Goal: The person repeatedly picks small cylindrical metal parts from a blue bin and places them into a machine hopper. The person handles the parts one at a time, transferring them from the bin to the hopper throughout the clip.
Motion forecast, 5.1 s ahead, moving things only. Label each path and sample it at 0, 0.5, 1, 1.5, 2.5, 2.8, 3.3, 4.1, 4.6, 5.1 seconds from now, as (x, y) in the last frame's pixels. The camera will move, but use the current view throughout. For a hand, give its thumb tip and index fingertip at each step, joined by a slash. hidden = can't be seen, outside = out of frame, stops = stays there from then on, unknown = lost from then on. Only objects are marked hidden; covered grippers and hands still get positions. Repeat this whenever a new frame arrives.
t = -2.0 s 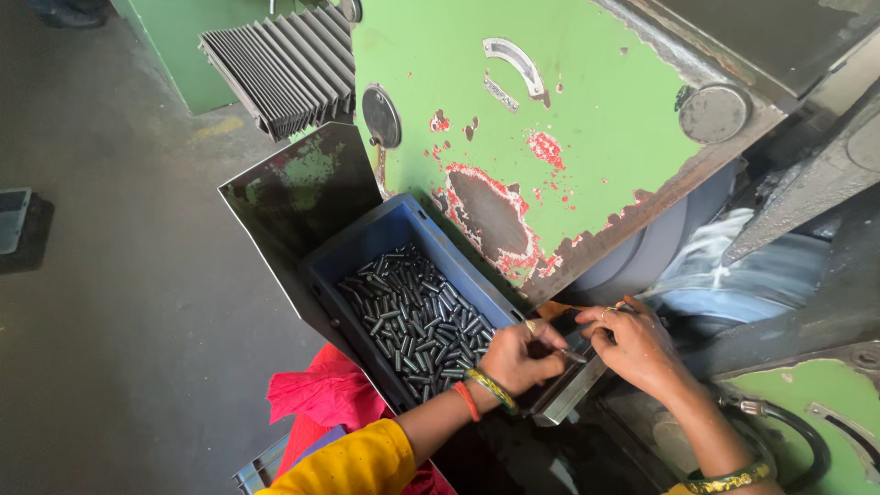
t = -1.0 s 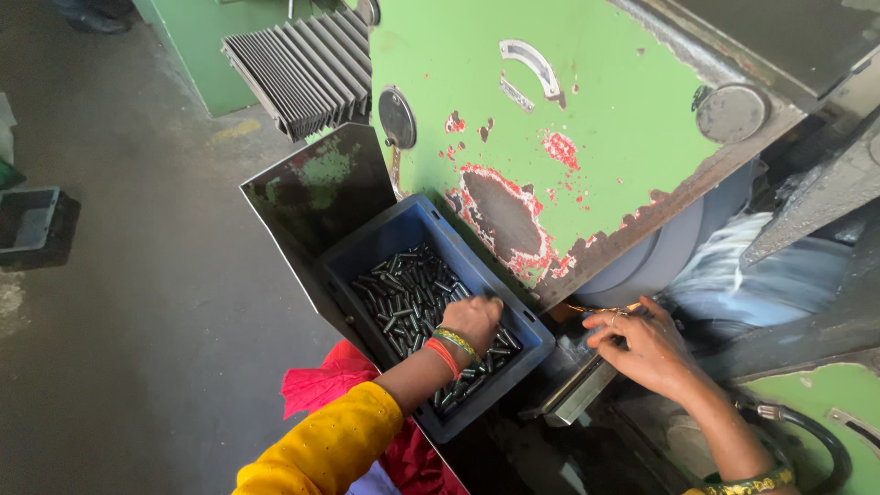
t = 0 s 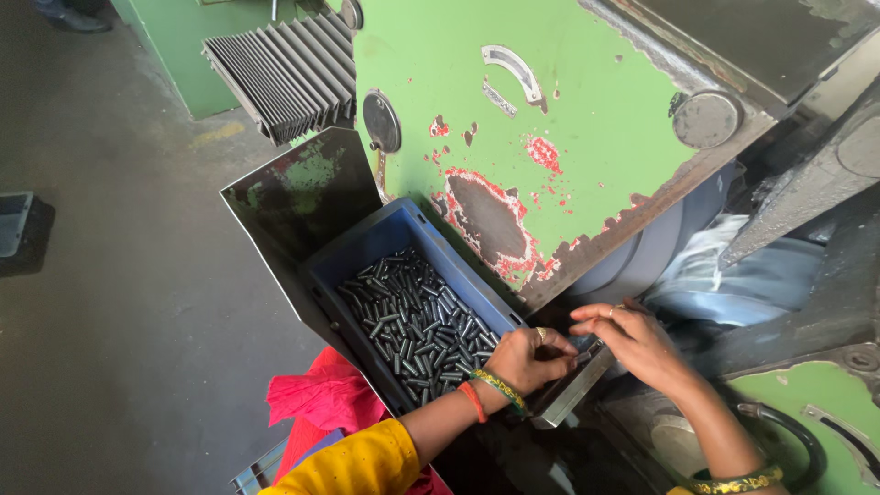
left hand: (571, 367)/(572, 356) (464, 313)/(465, 307) (462, 326)/(454, 316) (567, 373)/(573, 358) (466, 340)/(463, 311) (469, 327)/(460, 313) (567, 373)/(571, 359) (432, 344)/(429, 341) (528, 353)/(523, 341) (562, 360)/(582, 348)
right hand: (592, 318)/(575, 312) (587, 347)/(568, 323) (592, 342)/(575, 321) (596, 336)/(582, 320) (587, 347)/(570, 324) (590, 342)/(571, 321) (593, 330)/(577, 324) (584, 344)/(566, 324) (592, 338)/(574, 324) (585, 349)/(569, 324)

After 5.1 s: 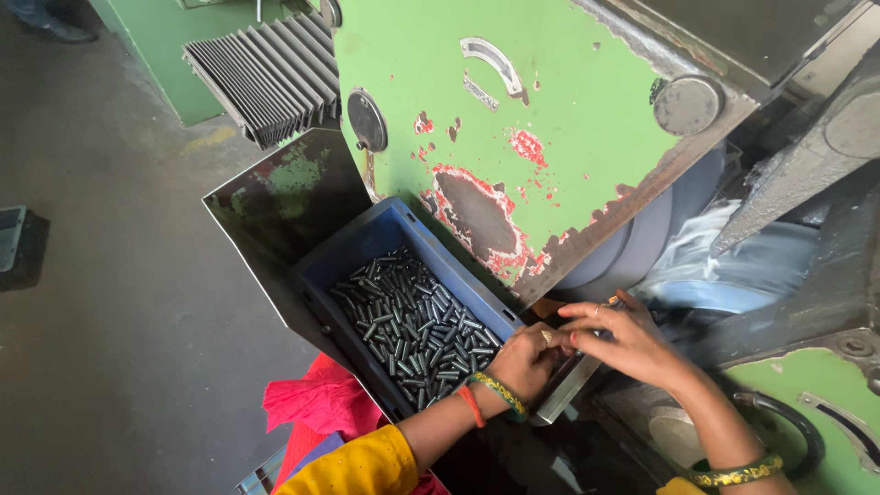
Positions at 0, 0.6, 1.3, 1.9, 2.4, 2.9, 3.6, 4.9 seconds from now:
left hand: (557, 352)/(576, 340) (432, 372)/(423, 348) (551, 350)/(536, 339) (550, 351)/(566, 329) (423, 323)/(422, 322) (427, 321)/(426, 320) (566, 358)/(567, 347) (461, 361)/(464, 346)
right hand: (579, 340)/(564, 316) (582, 338)/(568, 336) (589, 332)/(574, 322) (572, 348)/(559, 317) (575, 352)/(569, 350) (582, 342)/(574, 341) (576, 342)/(578, 339) (570, 353)/(567, 349)

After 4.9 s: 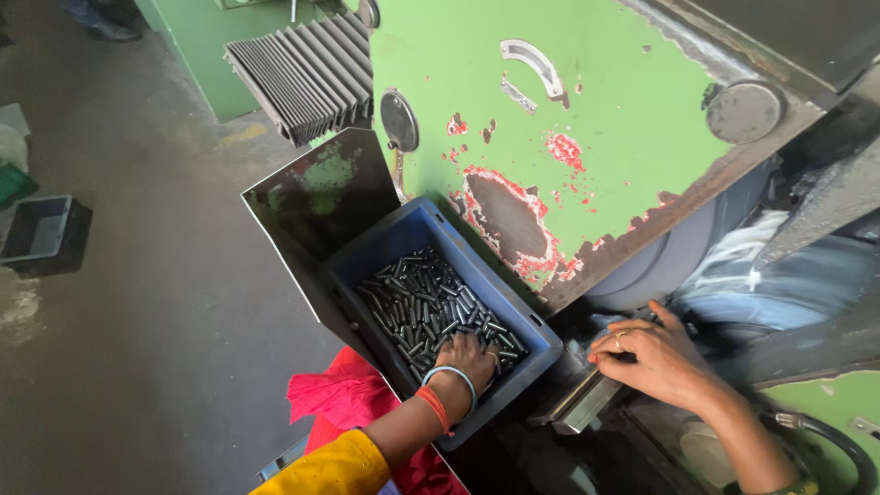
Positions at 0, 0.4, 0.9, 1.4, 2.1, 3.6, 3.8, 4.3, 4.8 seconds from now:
small steel pin: hidden (512, 334) (601, 375) hidden hidden hidden hidden hidden hidden
small steel pin: hidden hidden hidden hidden hidden (571, 369) (601, 377) hidden hidden
left hand: (484, 366)/(487, 351) (514, 348)/(509, 331) (586, 384)/(588, 371) (549, 344)/(554, 332) (518, 338)/(520, 325) (561, 376)/(566, 356) (595, 384)/(593, 370) (535, 345)/(537, 335) (461, 357)/(472, 350)
right hand: (600, 366)/(596, 361) (606, 363)/(599, 358) (614, 359)/(610, 349) (601, 368)/(597, 359) (611, 350)/(600, 346) (617, 354)/(610, 345) (614, 343)/(604, 340) (612, 360)/(602, 351) (621, 351)/(617, 348)

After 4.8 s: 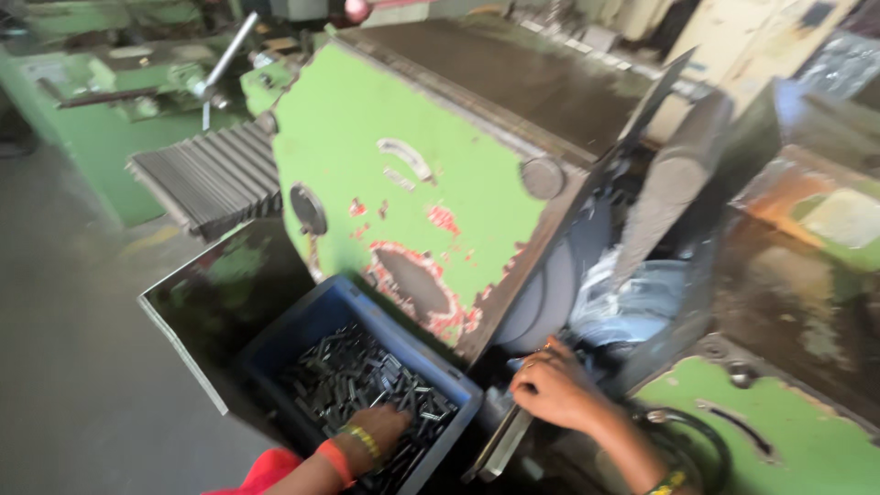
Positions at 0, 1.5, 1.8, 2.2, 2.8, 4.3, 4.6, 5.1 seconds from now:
small steel pin: hidden hidden (451, 408) (503, 413) hidden hidden hidden hidden
left hand: (389, 433)/(399, 424) (393, 433)/(396, 425) (445, 419)/(444, 407) (495, 416)/(501, 405) (401, 441)/(404, 432) (477, 402)/(483, 386) (381, 418)/(379, 406) (433, 411)/(434, 400)
right hand: (518, 393)/(516, 392) (515, 397)/(509, 390) (515, 396)/(512, 389) (508, 399)/(505, 395) (503, 412)/(500, 412) (500, 418)/(499, 407) (505, 415)/(501, 405) (512, 402)/(506, 399)

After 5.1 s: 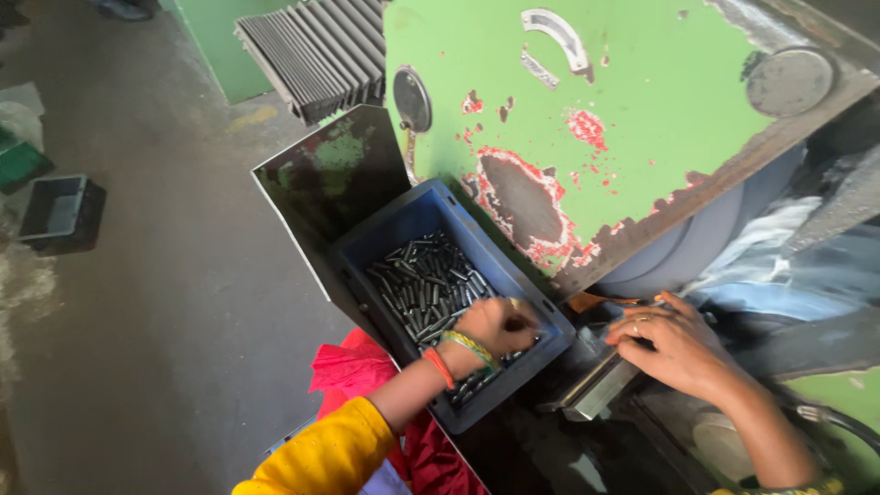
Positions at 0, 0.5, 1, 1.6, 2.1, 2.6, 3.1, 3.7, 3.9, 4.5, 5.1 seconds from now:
small steel pin: (539, 336) (616, 358) hidden hidden hidden hidden hidden hidden hidden hidden hidden
small steel pin: hidden hidden hidden hidden (505, 316) (610, 362) hidden hidden hidden hidden hidden
small steel pin: hidden hidden hidden hidden hidden hidden hidden hidden hidden (535, 334) (619, 361)
left hand: (527, 337)/(528, 325) (601, 359)/(612, 349) (487, 344)/(491, 334) (455, 367)/(460, 352) (502, 345)/(500, 339) (607, 356)/(603, 350) (592, 345)/(612, 338) (457, 366)/(462, 359) (462, 369)/(472, 362) (546, 343)/(540, 327) (600, 362)/(615, 350)
right hand: (621, 347)/(612, 341) (625, 337)/(617, 335) (617, 352)/(610, 342) (621, 344)/(617, 336) (627, 341)/(621, 334) (635, 331)/(627, 331) (621, 335)/(614, 320) (626, 341)/(616, 336) (624, 340)/(617, 335) (628, 336)/(621, 332) (628, 336)/(613, 326)

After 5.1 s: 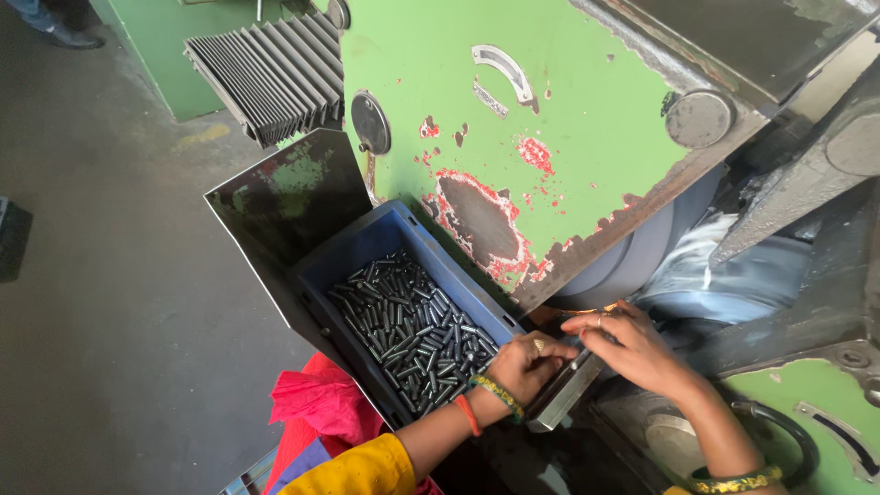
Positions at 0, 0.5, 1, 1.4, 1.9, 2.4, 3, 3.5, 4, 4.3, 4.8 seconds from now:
small steel pin: hidden hidden (489, 333) (577, 357) hidden hidden hidden hidden hidden hidden hidden
small steel pin: hidden hidden hidden hidden hidden (500, 330) (576, 353) hidden hidden hidden hidden
left hand: (559, 364)/(572, 352) (463, 345)/(463, 338) (491, 344)/(492, 329) (566, 363)/(571, 352) (483, 323)/(487, 316) (490, 337)/(489, 326) (558, 357)/(572, 345) (455, 366)/(462, 357) (455, 372)/(453, 359) (538, 369)/(541, 355) (543, 339)/(561, 322)

